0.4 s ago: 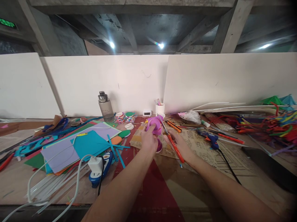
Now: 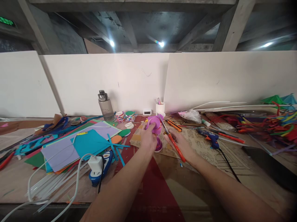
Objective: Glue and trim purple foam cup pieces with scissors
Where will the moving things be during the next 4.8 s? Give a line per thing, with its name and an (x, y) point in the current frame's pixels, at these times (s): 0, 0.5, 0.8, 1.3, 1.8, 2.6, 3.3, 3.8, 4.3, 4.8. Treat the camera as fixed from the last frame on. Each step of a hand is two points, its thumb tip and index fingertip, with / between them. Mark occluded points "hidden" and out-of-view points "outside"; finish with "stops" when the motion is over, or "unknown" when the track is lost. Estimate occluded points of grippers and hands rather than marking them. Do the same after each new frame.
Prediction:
left hand: (156, 122)/(150, 121) (159, 122)/(153, 122) (158, 122)/(152, 122) (157, 122)/(152, 120) (161, 122)/(154, 120) (159, 121)/(153, 119) (158, 121)/(154, 121) (163, 123)/(156, 123) (163, 123)/(156, 121) (161, 123)/(154, 121)
right hand: (163, 136)/(166, 141) (164, 135)/(164, 136) (164, 135)/(166, 138) (164, 136)/(165, 139) (165, 134)/(165, 137) (164, 136)/(168, 140) (163, 136)/(165, 138) (164, 136)/(163, 135) (165, 135)/(164, 137) (163, 137)/(166, 139)

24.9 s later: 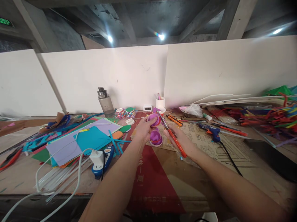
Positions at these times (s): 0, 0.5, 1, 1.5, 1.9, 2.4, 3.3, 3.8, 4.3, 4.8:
red-handled scissors: (170, 132) (171, 132) (170, 132) (170, 132) (171, 132) (170, 132) (170, 133) (170, 133) (170, 132) (179, 134)
small cup with purple foam top: (154, 119) (155, 120) (153, 120) (154, 120) (154, 121) (152, 120) (155, 122) (154, 121) (153, 120) (146, 117)
left hand: (160, 117)/(157, 118) (162, 118)/(158, 119) (160, 119)/(155, 120) (161, 119)/(157, 118) (161, 119)/(157, 119) (155, 115)/(153, 117) (159, 117)/(154, 119) (158, 118)/(153, 118) (158, 118)/(153, 117) (150, 113)/(146, 114)
right hand: (163, 133)/(164, 134) (164, 132)/(166, 135) (163, 133)/(166, 136) (163, 133)/(166, 135) (162, 133)/(165, 135) (163, 131)/(163, 132) (161, 132)/(162, 133) (161, 133)/(163, 134) (162, 133)/(165, 135) (170, 129)/(172, 130)

